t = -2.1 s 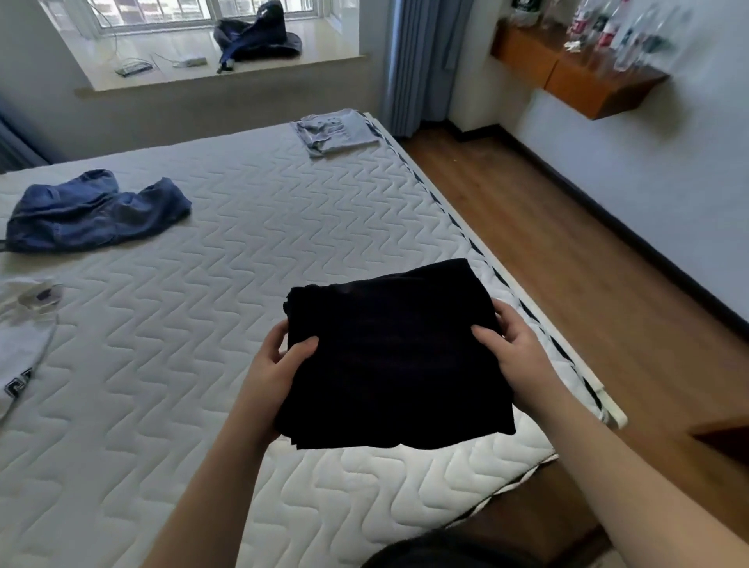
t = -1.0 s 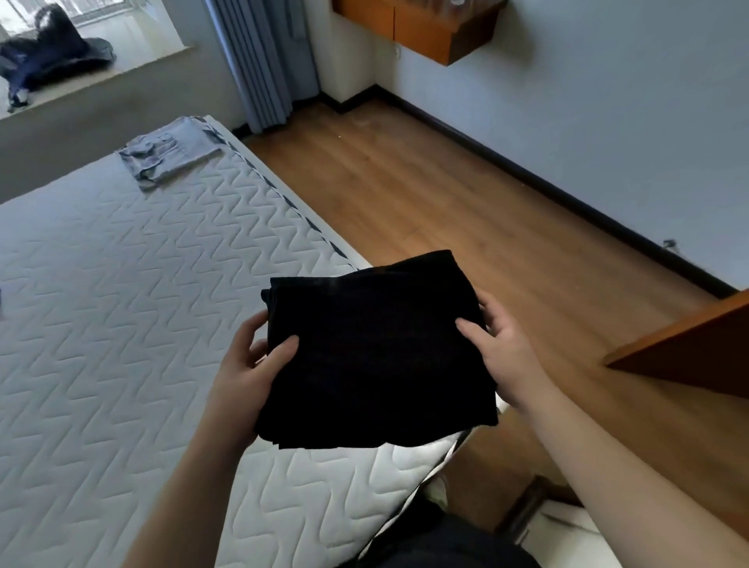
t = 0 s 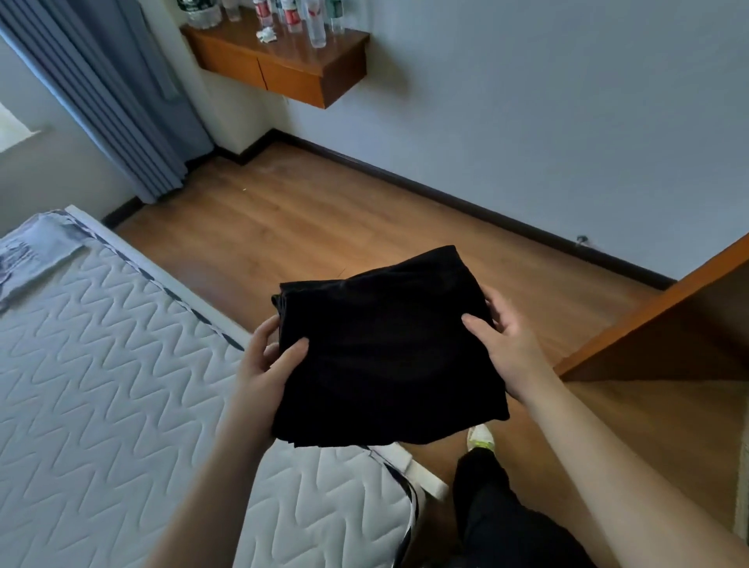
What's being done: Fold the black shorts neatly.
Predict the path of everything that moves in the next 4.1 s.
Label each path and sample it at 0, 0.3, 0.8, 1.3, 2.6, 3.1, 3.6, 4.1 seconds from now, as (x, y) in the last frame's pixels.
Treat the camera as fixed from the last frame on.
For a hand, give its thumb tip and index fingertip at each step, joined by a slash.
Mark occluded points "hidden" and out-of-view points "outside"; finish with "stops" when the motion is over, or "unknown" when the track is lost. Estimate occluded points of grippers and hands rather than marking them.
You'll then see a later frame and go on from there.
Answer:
black shorts: (389, 354) (453, 243) (462, 192) (384, 170) (123, 80) (22, 83) outside outside
left hand: (305, 344)/(296, 318) (380, 240)/(364, 223) (396, 196)/(376, 188) (321, 175)/(303, 169) (65, 78)/(53, 84) outside outside outside
right hand: (462, 316)/(463, 283) (506, 204)/(502, 184) (502, 155)/(495, 134) (422, 134)/(412, 116) (146, 57)/(134, 45) (39, 52)/(34, 50) (10, 58)/outside outside

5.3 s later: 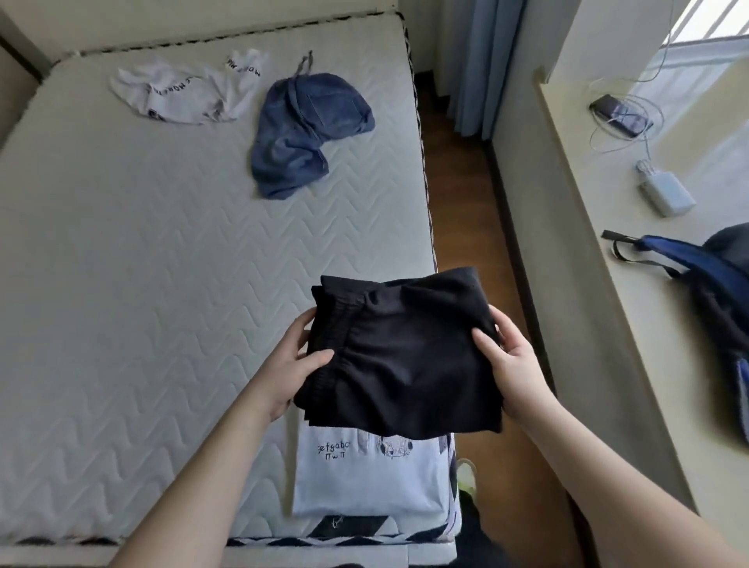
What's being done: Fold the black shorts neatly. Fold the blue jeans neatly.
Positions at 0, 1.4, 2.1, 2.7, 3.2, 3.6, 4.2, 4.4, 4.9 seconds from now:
black shorts: (401, 355) (373, 297) (373, 306) (366, 305) stops
left hand: (335, 352)/(326, 309) (338, 303)/(332, 307) (333, 318)/(323, 325) (327, 351)/(317, 327) (183, 397)/(190, 330) (215, 422)/(219, 344) (474, 433)/(462, 355) (611, 412)/(579, 332) (746, 359)/(697, 286)
right hand: (471, 330)/(474, 304) (404, 299)/(415, 300) (417, 325)/(426, 326) (385, 347)/(392, 319) (332, 358)/(354, 318) (366, 406)/(392, 350) (651, 451)/(658, 376) (723, 418)/(711, 363) outside

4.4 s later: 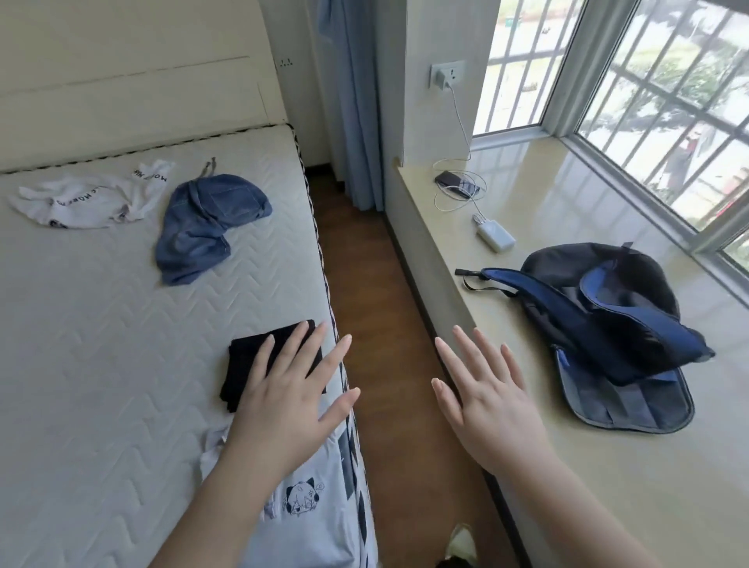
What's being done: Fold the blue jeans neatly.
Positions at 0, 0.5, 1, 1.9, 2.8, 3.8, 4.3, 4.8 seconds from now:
left hand: (351, 385)/(343, 337) (441, 332)/(420, 293) (400, 280)/(381, 250) (372, 136)/(362, 132) (267, 99)/(255, 99) (206, 84)/(186, 84) (208, 108)/(187, 109) (205, 135)/(189, 140)
right hand: (438, 377)/(443, 343) (505, 328)/(495, 301) (458, 269)/(453, 248) (406, 135)/(404, 127) (300, 78)/(296, 70) (215, 87)/(202, 86) (214, 110)/(201, 109) (215, 146)/(205, 147)

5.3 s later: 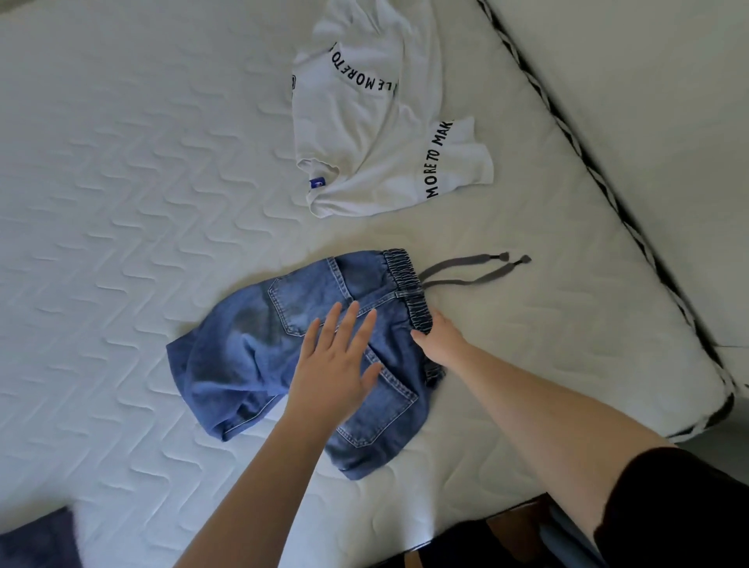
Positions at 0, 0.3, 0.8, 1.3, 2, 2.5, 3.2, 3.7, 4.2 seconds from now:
blue jeans: (310, 349) (310, 353) (310, 367) (310, 395) (302, 431) (258, 460) (244, 478) (275, 452) (274, 456)
left hand: (379, 356)/(370, 306) (380, 365)/(368, 320) (365, 354)/(343, 327) (367, 459)/(364, 391) (312, 512)/(318, 463) (212, 518)/(221, 488) (87, 521)/(99, 466) (184, 550)/(198, 535) (143, 533)/(143, 535)
right hand: (412, 332)/(426, 310) (408, 347)/(415, 343) (390, 421)/(390, 410) (402, 527)/(382, 524) (391, 533)/(350, 520) outside/(338, 558) outside outside/(362, 543) (371, 547)/(403, 525)

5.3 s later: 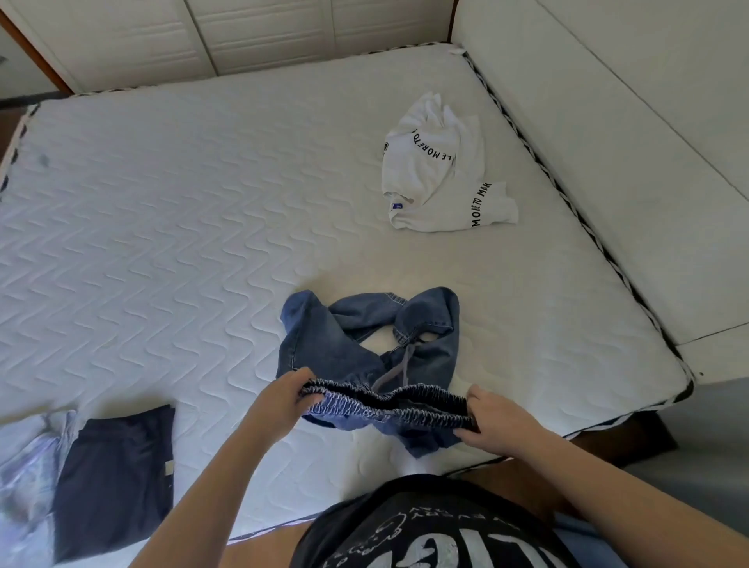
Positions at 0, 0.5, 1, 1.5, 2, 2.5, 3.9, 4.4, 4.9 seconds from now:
blue jeans: (374, 369) (396, 369) (408, 359) (401, 322) (401, 196) (369, 28) outside outside outside
left hand: (322, 393)/(314, 392) (337, 387)/(325, 378) (311, 356)/(292, 351) (299, 274)/(279, 269) outside outside unknown
right hand: (456, 427)/(471, 417) (475, 409)/(479, 398) (483, 342)/(482, 313) (487, 256)/(487, 241) outside outside unknown

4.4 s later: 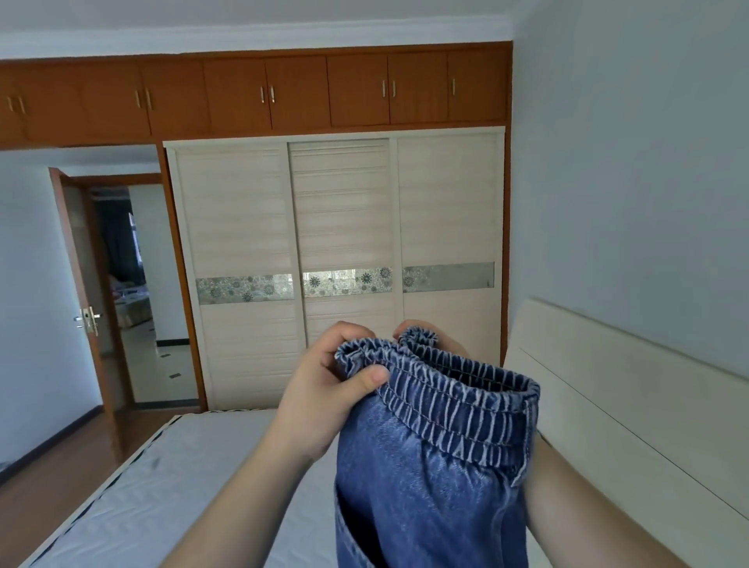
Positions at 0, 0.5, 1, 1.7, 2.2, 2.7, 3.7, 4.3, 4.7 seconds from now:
blue jeans: (431, 480) (449, 514) outside outside outside outside (543, 490) (653, 499) outside
left hand: (396, 374)/(378, 354) (414, 402)/(403, 364) (418, 415)/(400, 406) (394, 395)/(379, 403) (349, 373)/(341, 376) (306, 374)/(304, 387) (340, 391)/(344, 382) (444, 487)/(438, 450) outside

